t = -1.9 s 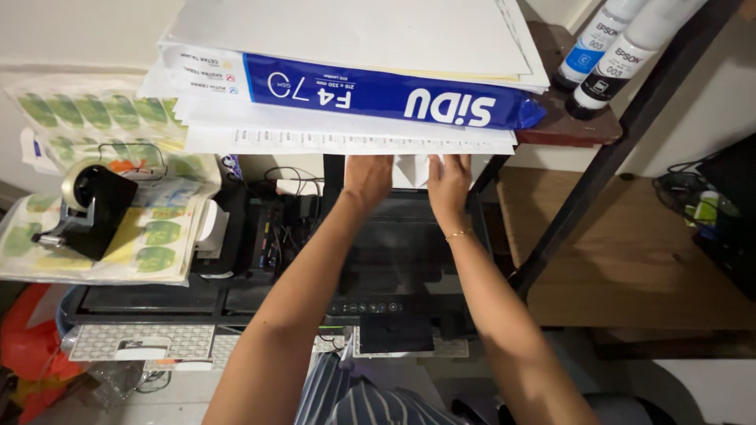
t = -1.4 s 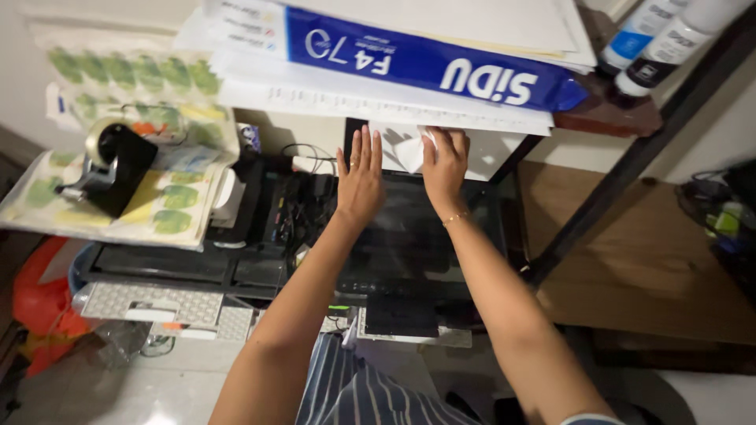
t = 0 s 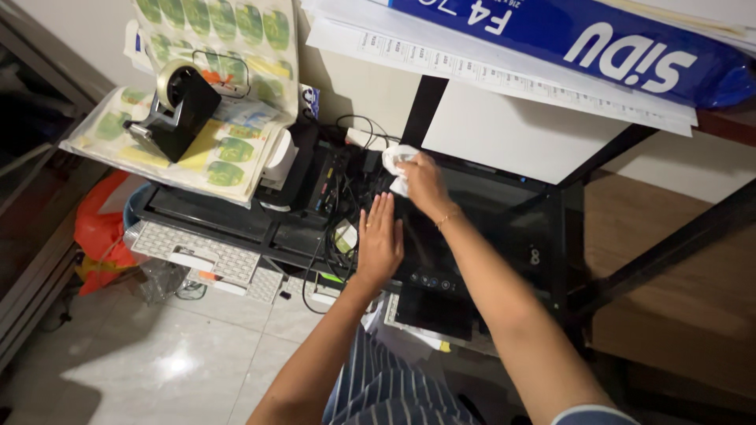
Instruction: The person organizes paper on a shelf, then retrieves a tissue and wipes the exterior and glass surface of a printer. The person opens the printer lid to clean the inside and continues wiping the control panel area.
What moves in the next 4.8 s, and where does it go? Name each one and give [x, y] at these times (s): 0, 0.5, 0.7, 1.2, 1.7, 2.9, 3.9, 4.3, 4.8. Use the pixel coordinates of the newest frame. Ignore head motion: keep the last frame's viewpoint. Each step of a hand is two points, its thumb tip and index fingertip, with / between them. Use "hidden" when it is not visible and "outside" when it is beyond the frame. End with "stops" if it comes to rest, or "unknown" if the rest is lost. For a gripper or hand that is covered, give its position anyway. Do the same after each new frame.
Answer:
white tissue: [398, 163] [380, 237] [386, 249] [445, 266] [564, 293] [441, 276] [396, 260] [473, 274] [457, 267]
left hand: [400, 224]/[390, 198] [386, 267]/[388, 235] [385, 277]/[388, 250] [430, 301]/[443, 272] [533, 324]/[557, 295] [433, 298]/[447, 270] [380, 274]/[389, 246] [442, 305]/[460, 281] [434, 308]/[451, 276]
right hand: [404, 176]/[396, 166] [392, 254]/[389, 247] [390, 267]/[388, 259] [451, 300]/[445, 279] [552, 318]/[561, 300] [455, 299]/[448, 287] [407, 276]/[406, 267] [477, 288]/[476, 279] [462, 303]/[451, 282]

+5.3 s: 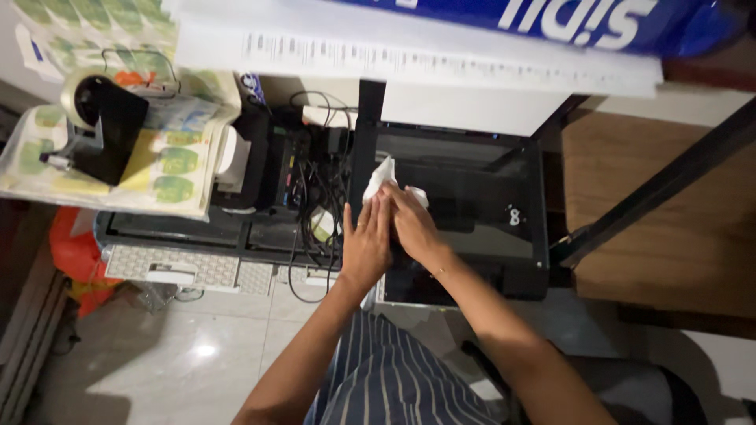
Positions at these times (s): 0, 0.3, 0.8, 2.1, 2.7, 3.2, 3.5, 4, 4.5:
white tissue: [384, 178] [385, 146] [456, 133] [548, 229] [451, 235] [423, 272] [562, 245] [541, 255] [549, 263]
left hand: [384, 240]/[382, 196] [388, 194]/[381, 155] [444, 175]/[450, 139] [518, 273]/[540, 238] [433, 265]/[447, 243] [408, 271]/[427, 249] [508, 279]/[546, 259] [496, 277]/[525, 256] [518, 292]/[546, 271]
right hand: [387, 214]/[381, 196] [384, 175]/[382, 152] [457, 164]/[453, 140] [524, 264]/[532, 242] [449, 270]/[444, 252] [438, 264]/[430, 243] [564, 271]/[565, 254] [527, 291]/[535, 263] [541, 296]/[550, 277]

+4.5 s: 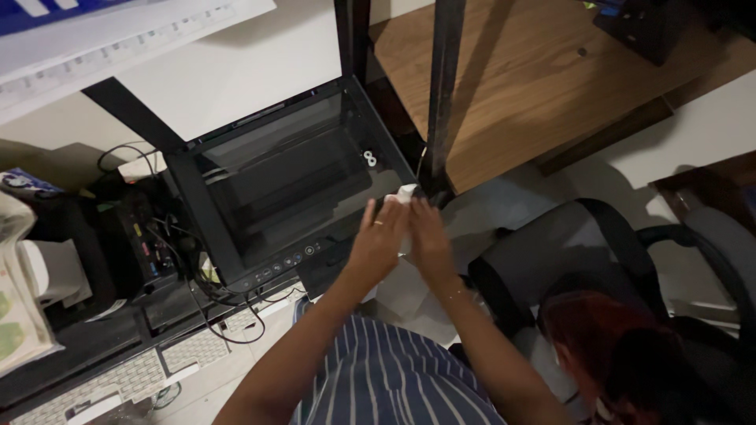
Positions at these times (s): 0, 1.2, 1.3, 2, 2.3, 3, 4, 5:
white tissue: [403, 195] [405, 171] [400, 156] [349, 90] [361, 94] [376, 114] [248, 131] [184, 212]
left hand: [393, 235]/[403, 204] [408, 208]/[414, 177] [408, 188]/[412, 155] [370, 118]/[354, 80] [378, 137]/[364, 94] [377, 154]/[381, 124] [272, 162]/[250, 127] [206, 240]/[181, 214]
right hand: [414, 226]/[409, 207] [411, 183]/[410, 165] [405, 169]/[407, 154] [355, 90]/[353, 84] [369, 100]/[362, 101] [390, 140]/[391, 123] [259, 158]/[251, 135] [206, 238]/[189, 230]

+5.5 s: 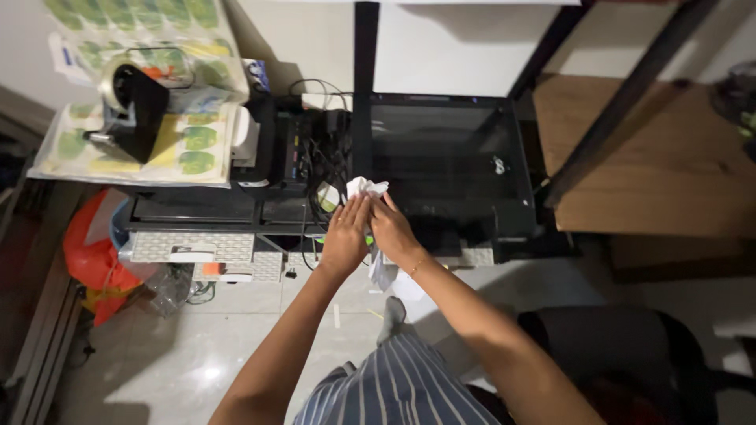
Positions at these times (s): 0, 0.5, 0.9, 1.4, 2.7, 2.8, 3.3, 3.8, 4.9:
white tissue: [366, 189] [432, 195] [505, 206] [477, 208] [490, 135] [510, 106] [526, 16] hidden [364, 74]
left hand: [359, 228]/[364, 196] [416, 237]/[432, 206] [466, 244]/[491, 216] [444, 245]/[462, 216] [471, 193]/[492, 154] [479, 167]/[502, 126] [526, 69]/[551, 10] [462, 58]/outside [368, 112]/[358, 74]
right hand: [369, 217]/[362, 203] [434, 228]/[429, 211] [497, 237]/[498, 217] [474, 230]/[470, 215] [499, 148]/[507, 143] [516, 114]/[527, 109] [556, 3]/outside outside [369, 84]/[366, 78]

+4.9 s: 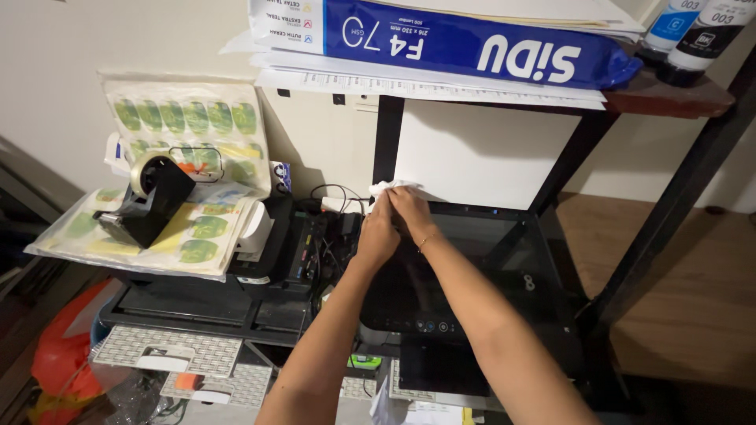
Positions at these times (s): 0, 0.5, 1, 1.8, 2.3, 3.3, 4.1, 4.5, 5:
white tissue: [387, 190] [442, 198] [544, 189] [466, 158] [496, 160] [549, 197] [569, 298] [609, 351] [535, 340]
left hand: [388, 225]/[381, 190] [445, 232]/[452, 192] [522, 221]/[532, 188] [446, 200]/[462, 161] [471, 202]/[488, 160] [513, 233]/[530, 194] [504, 339]/[529, 305] [495, 378]/[520, 340] [442, 367]/[458, 328]
right hand: [391, 199]/[389, 193] [461, 208]/[458, 201] [541, 200]/[549, 194] [470, 159]/[476, 150] [519, 148]/[533, 136] [568, 191]/[570, 179] [576, 314]/[576, 307] [614, 372]/[614, 365] [533, 359]/[537, 353]

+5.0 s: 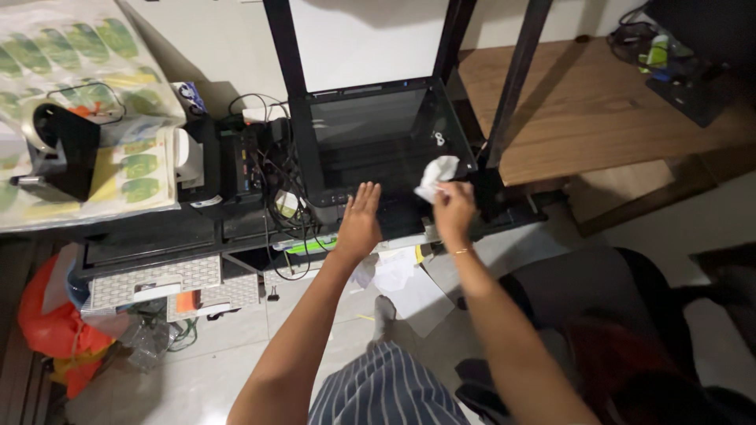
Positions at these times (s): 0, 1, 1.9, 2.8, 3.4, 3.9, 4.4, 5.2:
white tissue: [436, 178] [416, 177] [406, 191] [409, 225] [345, 222] [412, 207] [345, 218] hidden
left hand: [369, 220]/[374, 185] [330, 232]/[334, 198] [343, 229]/[345, 212] [323, 255]/[318, 234] [343, 268]/[344, 237] [405, 240]/[409, 209] [361, 240]/[357, 212] [413, 228]/[416, 206]
right hand: [437, 193]/[438, 187] [416, 195]/[414, 184] [409, 203]/[407, 197] [414, 231]/[414, 223] [351, 233]/[345, 224] [411, 225]/[415, 212] [358, 234]/[352, 221] [415, 218]/[416, 206]

